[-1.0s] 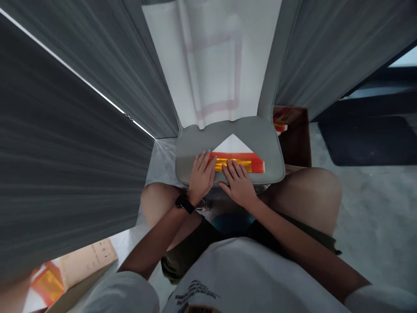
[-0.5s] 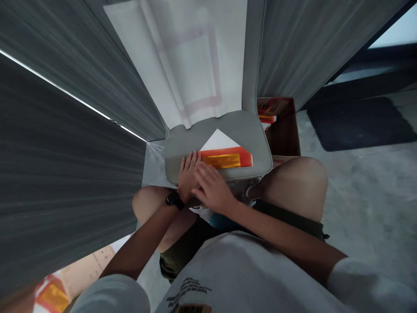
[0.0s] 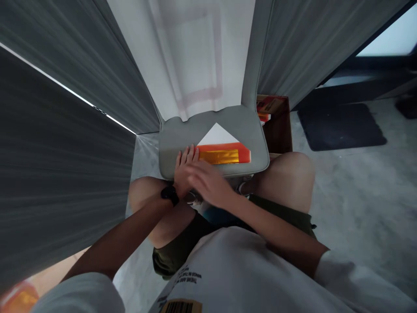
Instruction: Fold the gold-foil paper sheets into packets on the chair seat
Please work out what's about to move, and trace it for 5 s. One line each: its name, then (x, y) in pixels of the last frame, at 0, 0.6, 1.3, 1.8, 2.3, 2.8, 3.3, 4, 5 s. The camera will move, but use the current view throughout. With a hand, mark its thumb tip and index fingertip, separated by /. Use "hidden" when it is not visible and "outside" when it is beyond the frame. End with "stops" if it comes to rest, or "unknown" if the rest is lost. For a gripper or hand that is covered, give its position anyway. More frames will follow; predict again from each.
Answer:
folded gold-foil paper packet: (218, 150) (218, 150) (218, 149) (217, 150) (217, 150) (216, 151) (222, 161) (221, 176) (225, 180)
left hand: (200, 163)/(198, 149) (200, 163)/(197, 148) (203, 162)/(197, 145) (237, 169)/(245, 162) (223, 200)/(230, 200) (190, 157)/(180, 161) (194, 167)/(190, 167) (195, 182)/(197, 180) (216, 170)/(214, 172)
right hand: (191, 178)/(184, 170) (233, 169)/(239, 151) (236, 163)/(238, 150) (188, 191)/(197, 181) (243, 158)/(241, 152) (239, 158)/(245, 156) (243, 168)/(246, 169) (255, 177)/(254, 185) (254, 174)/(251, 183)

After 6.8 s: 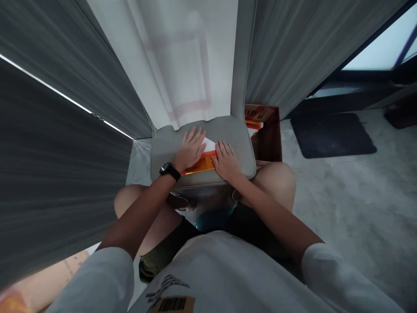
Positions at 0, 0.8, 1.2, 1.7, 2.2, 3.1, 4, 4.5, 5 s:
folded gold-foil paper packet: (207, 156) (207, 156) (207, 161) (216, 170) (241, 186) (259, 126) (248, 124) (254, 124) (254, 124)
white paper sheet with gold foil: (179, 65) (179, 65) (179, 65) (179, 65) (179, 65) (179, 65) (179, 65) (178, 74) (181, 74)
left hand: (205, 147)/(206, 135) (198, 163)/(194, 148) (194, 180)/(192, 166) unknown
right hand: (212, 156)/(216, 144) (218, 155)/(221, 143) (222, 186)/(219, 193) (224, 186)/(226, 189) (278, 189)/(273, 193) (261, 124)/(261, 123) (258, 123)/(260, 129) (230, 80)/(232, 82) (224, 70)/(233, 68)

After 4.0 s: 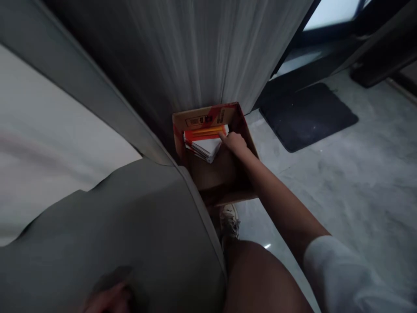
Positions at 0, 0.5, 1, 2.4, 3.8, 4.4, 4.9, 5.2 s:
white paper sheet with gold foil: (42, 152) (17, 110) (53, 98) (13, 102) (147, 219) (141, 218) (134, 204) (142, 208)
right hand: (218, 134)/(226, 140) (46, 91)/(81, 96) (10, 66)/(48, 51) outside/(53, 63) (222, 288)/(183, 294) outside/(225, 291) outside/(175, 260) outside/(194, 268)

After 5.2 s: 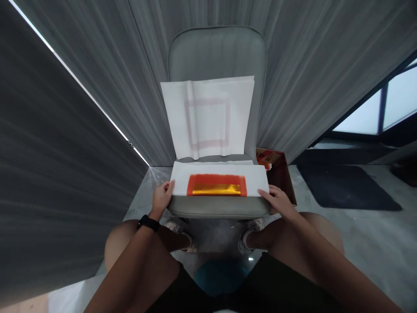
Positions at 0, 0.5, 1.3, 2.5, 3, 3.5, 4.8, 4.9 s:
left hand: (174, 181)/(172, 190) (177, 190)/(176, 195) (176, 187)/(174, 191) (173, 186)/(173, 189) (173, 186)/(172, 189) (173, 186)/(171, 188) (227, 199)/(228, 186) (227, 200)/(228, 187)
right hand: (258, 189)/(259, 196) (261, 182)/(261, 189) (263, 191)/(265, 192) (260, 189)/(265, 192) (263, 190)/(266, 189) (262, 192)/(267, 203) (258, 196)/(257, 188) (259, 197)/(258, 188)

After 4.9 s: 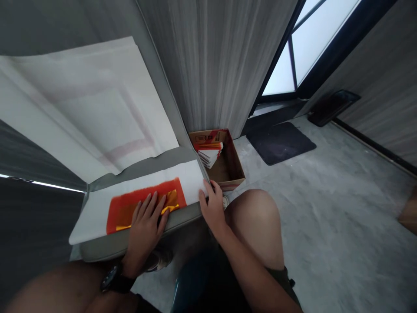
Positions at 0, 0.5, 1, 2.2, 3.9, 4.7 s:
white paper sheet with gold foil: (143, 199) (147, 195) (146, 197) (152, 195) (151, 197) (155, 198)
left hand: (166, 211)/(166, 195) (167, 210)/(169, 193) (167, 209)/(168, 192) (117, 217)/(114, 199) (94, 220)/(91, 211) (89, 225)/(93, 223)
right hand: (202, 191)/(202, 180) (194, 195)/(189, 182) (191, 194)/(189, 183) (192, 194)/(191, 182) (201, 187)/(206, 175) (204, 178)/(205, 177)

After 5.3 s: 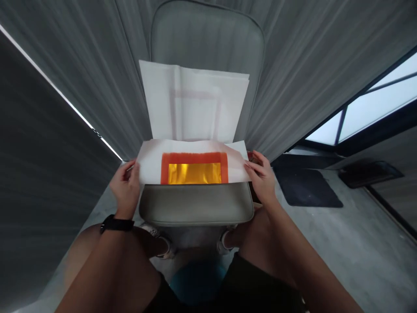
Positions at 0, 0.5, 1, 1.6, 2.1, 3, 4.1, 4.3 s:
white paper sheet with gold foil: (194, 164) (196, 188) (190, 198) stops
left hand: (138, 165)/(136, 162) (136, 187)/(129, 186) (108, 208)/(103, 203) (215, 233)/(215, 232) (208, 218)/(204, 209) (218, 224)/(223, 204) (223, 230)/(218, 205) (229, 238)/(226, 217)
right hand: (247, 165)/(243, 162) (246, 195)/(242, 192) (238, 226)/(229, 222) (226, 212)/(230, 216) (219, 202)/(224, 199) (229, 216)/(230, 199) (229, 211)/(233, 191) (228, 209)/(232, 191)

